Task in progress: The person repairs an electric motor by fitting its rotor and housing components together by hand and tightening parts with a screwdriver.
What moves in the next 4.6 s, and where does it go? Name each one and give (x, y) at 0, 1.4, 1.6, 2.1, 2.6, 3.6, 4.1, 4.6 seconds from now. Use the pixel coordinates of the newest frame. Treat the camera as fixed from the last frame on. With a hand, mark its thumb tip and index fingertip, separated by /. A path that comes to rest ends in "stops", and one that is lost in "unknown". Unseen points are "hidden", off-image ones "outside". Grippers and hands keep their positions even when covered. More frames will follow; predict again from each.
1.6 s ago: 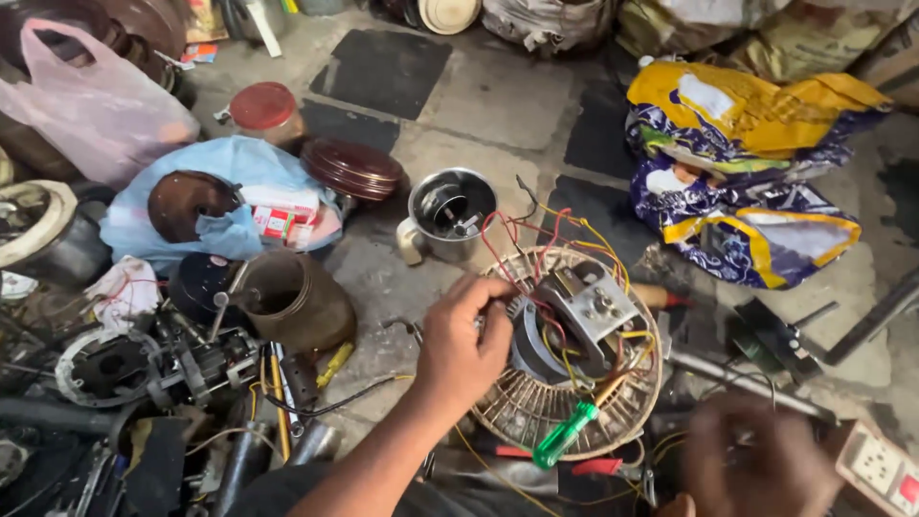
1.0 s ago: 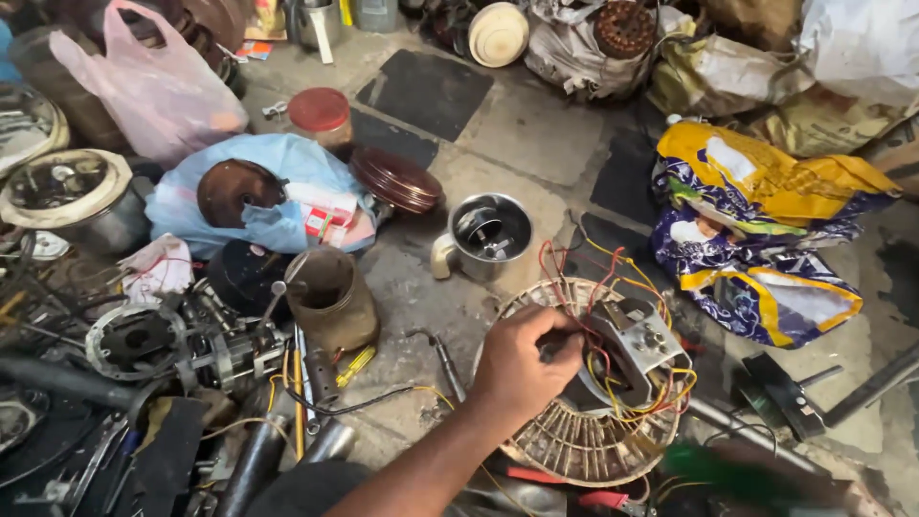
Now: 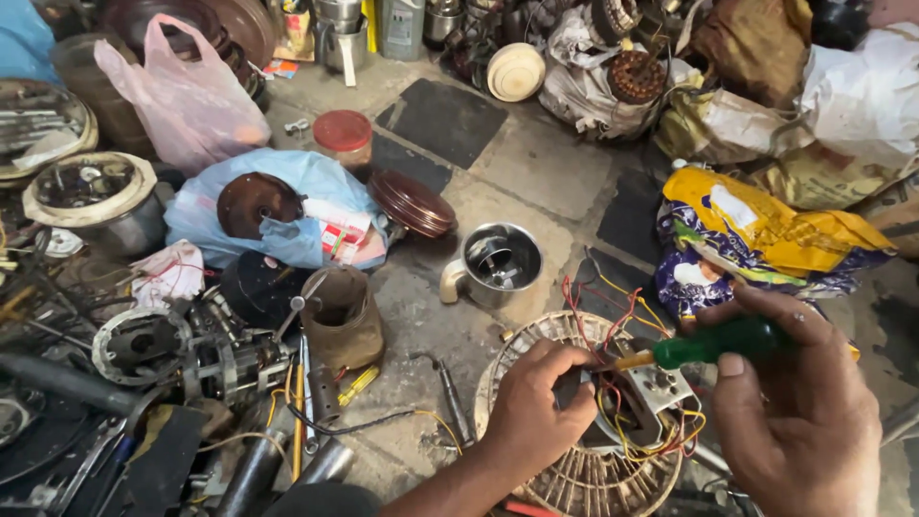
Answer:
green-handled screwdriver: (704, 346) (679, 334) (679, 335) (669, 325) (668, 331) stops
right hand: (728, 361)/(752, 296) (710, 339)/(730, 275) (714, 344)/(726, 278) (673, 321)/(698, 263) (690, 336)/(715, 263) (687, 335)/(713, 255) (688, 336)/(707, 262) (673, 333)/(706, 259)

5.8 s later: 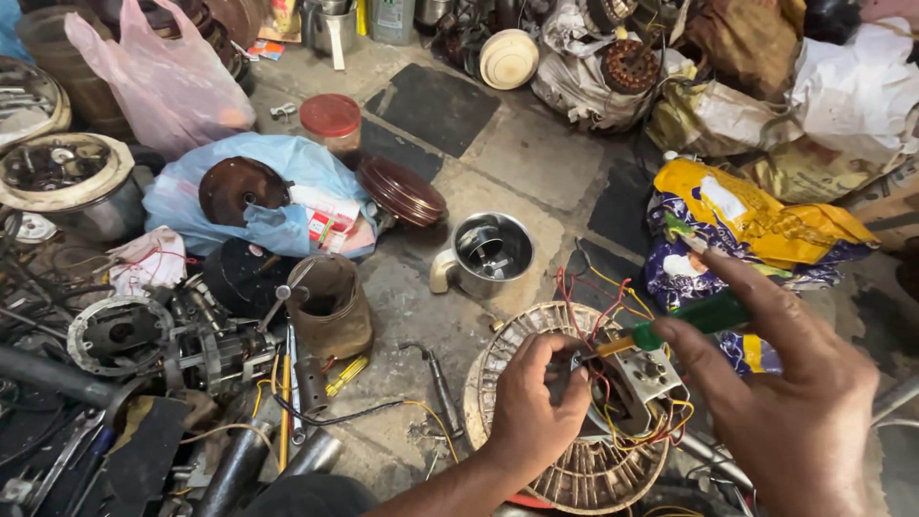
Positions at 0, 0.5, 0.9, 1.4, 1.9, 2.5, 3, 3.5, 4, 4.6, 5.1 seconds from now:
green-handled screwdriver: (678, 323) (678, 325) (673, 320) (670, 315) outside (872, 428) (843, 428) (863, 440) (874, 437) (873, 434) (847, 423)
left hand: (583, 372)/(576, 348) (583, 373)/(577, 349) (567, 375)/(575, 353) (556, 384)/(571, 350) (621, 436)/(583, 342) (597, 446)/(597, 337) stops
right hand: (678, 325)/(718, 245) (683, 329)/(726, 254) (683, 319)/(721, 250) (674, 326)/(704, 251) outside (853, 430)/outside (830, 428)/outside (827, 416)/(917, 383) (837, 409)/outside (839, 409)/outside (833, 420)/(887, 358)

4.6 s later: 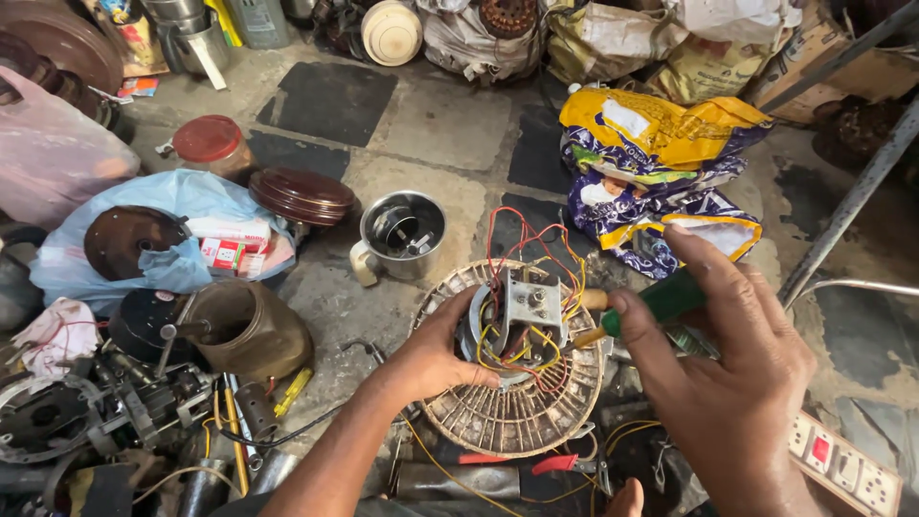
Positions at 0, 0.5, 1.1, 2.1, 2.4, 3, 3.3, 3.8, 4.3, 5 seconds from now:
green-handled screwdriver: (649, 307) (623, 304) (625, 307) (603, 309) (605, 305) (616, 308) (618, 303) (614, 310) (608, 310) (621, 298)
right hand: (624, 293)/(681, 230) (616, 305)/(638, 234) (631, 311)/(642, 231) (606, 311)/(623, 228) (605, 317)/(622, 234) (611, 309)/(624, 234) (619, 306)/(634, 231) (603, 309)/(631, 240) (601, 311)/(625, 239) (621, 301)/(652, 224)

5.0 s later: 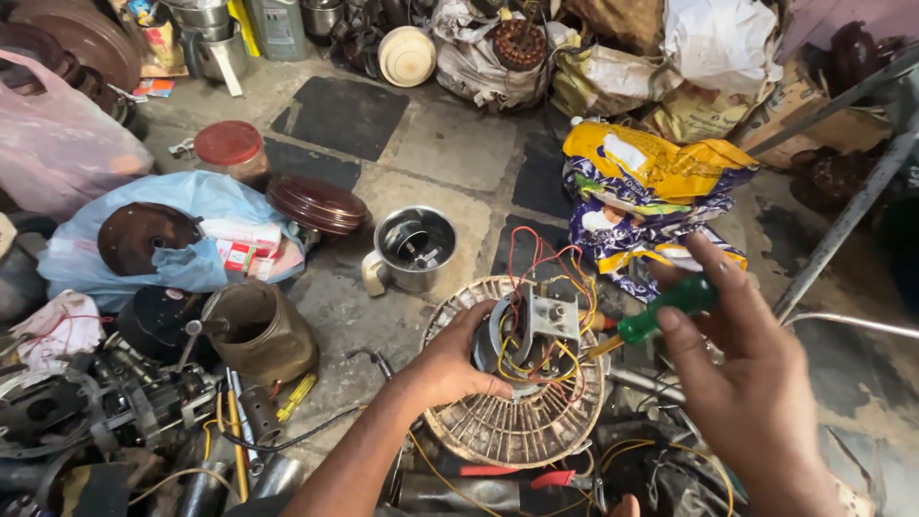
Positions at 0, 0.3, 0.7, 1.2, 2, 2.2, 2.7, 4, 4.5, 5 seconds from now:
electric motor with wires: (530, 339) (530, 337) (530, 338) (532, 340) (533, 342) (535, 339) (532, 337) (526, 336) (529, 335) (470, 295)
green-handled screwdriver: (656, 314) (646, 320) (641, 315) (642, 322) (651, 330) (652, 318) (650, 315) (651, 314) outside hidden
left hand: (507, 400)/(498, 302) (509, 400)/(500, 302) (507, 399)/(499, 302) (508, 399)/(498, 300) (508, 402)/(498, 302) (510, 401)/(498, 301) (510, 397)/(497, 303) (507, 395)/(498, 302) (544, 393)/(501, 294) (456, 308)/(468, 279)
right hand: (656, 317)/(687, 248) (642, 321)/(671, 254) (644, 314)/(661, 252) (649, 321)/(668, 250) (642, 326)/(669, 261) (655, 330)/(676, 258) (652, 319)/(680, 257) (645, 316)/(677, 271) (709, 487)/(734, 459) (551, 449)/(555, 422)

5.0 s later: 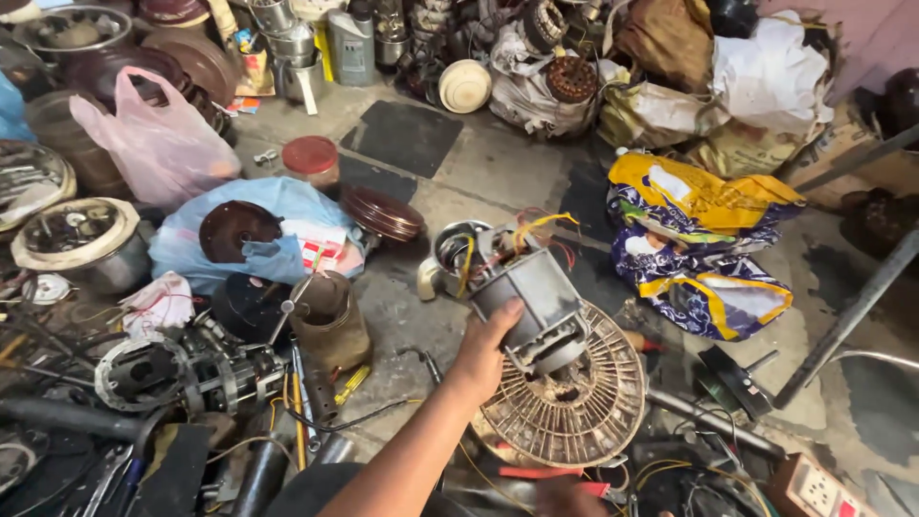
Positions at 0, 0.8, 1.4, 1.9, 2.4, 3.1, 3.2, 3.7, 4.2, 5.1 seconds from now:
electric motor with wires: (528, 302) (521, 315) (527, 324) (524, 311) (548, 324) (563, 332) (550, 333) (565, 343) (570, 357) (514, 323)
heavy steel cylinder: (495, 493) hidden hidden hidden hidden (747, 350) (649, 359) (756, 291) (635, 314) (595, 403)
left hand: (518, 311)/(525, 289) (506, 320)/(515, 286) (523, 335)/(526, 297) (548, 358)/(510, 276) (570, 377)/(511, 279) (574, 392)/(527, 293) (575, 388)/(526, 294) (577, 396)/(530, 297) (577, 411)/(547, 310) (494, 323)/(516, 300)
right hand: (588, 463)/(591, 439) (585, 332)/(536, 330) (638, 417)/(607, 424) unknown

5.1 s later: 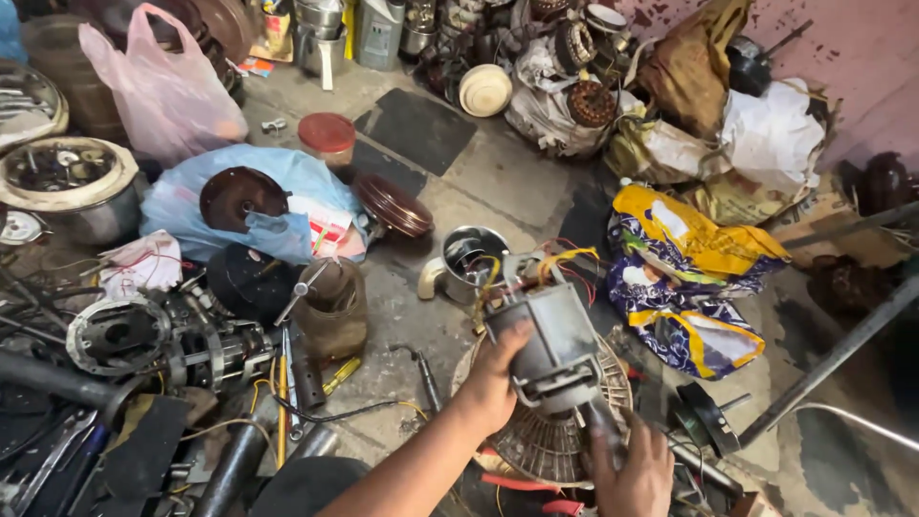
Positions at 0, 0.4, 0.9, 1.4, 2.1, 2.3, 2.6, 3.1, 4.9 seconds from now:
electric motor with wires: (543, 337) (547, 339) (558, 360) (565, 376) (560, 349) (560, 347) (564, 347) (588, 346) (602, 377)
heavy steel cylinder: (603, 428) (639, 470) (639, 470) (639, 470) (639, 470) (639, 470) (615, 421) outside (529, 516)
left hand: (528, 334)/(544, 314) (542, 346)/(546, 310) (555, 370)/(556, 316) (554, 382)/(567, 316) (544, 354)/(560, 312) (553, 351)/(549, 306) (577, 372)/(538, 290) (601, 394)/(564, 305) (588, 412)/(589, 331)
right hand: (588, 431)/(626, 406) (612, 380)/(566, 360) (604, 388)/(556, 364) (604, 390)/(555, 370) (621, 396)/(584, 364) (603, 396)/(586, 368) (601, 423)/(632, 388) outside unknown

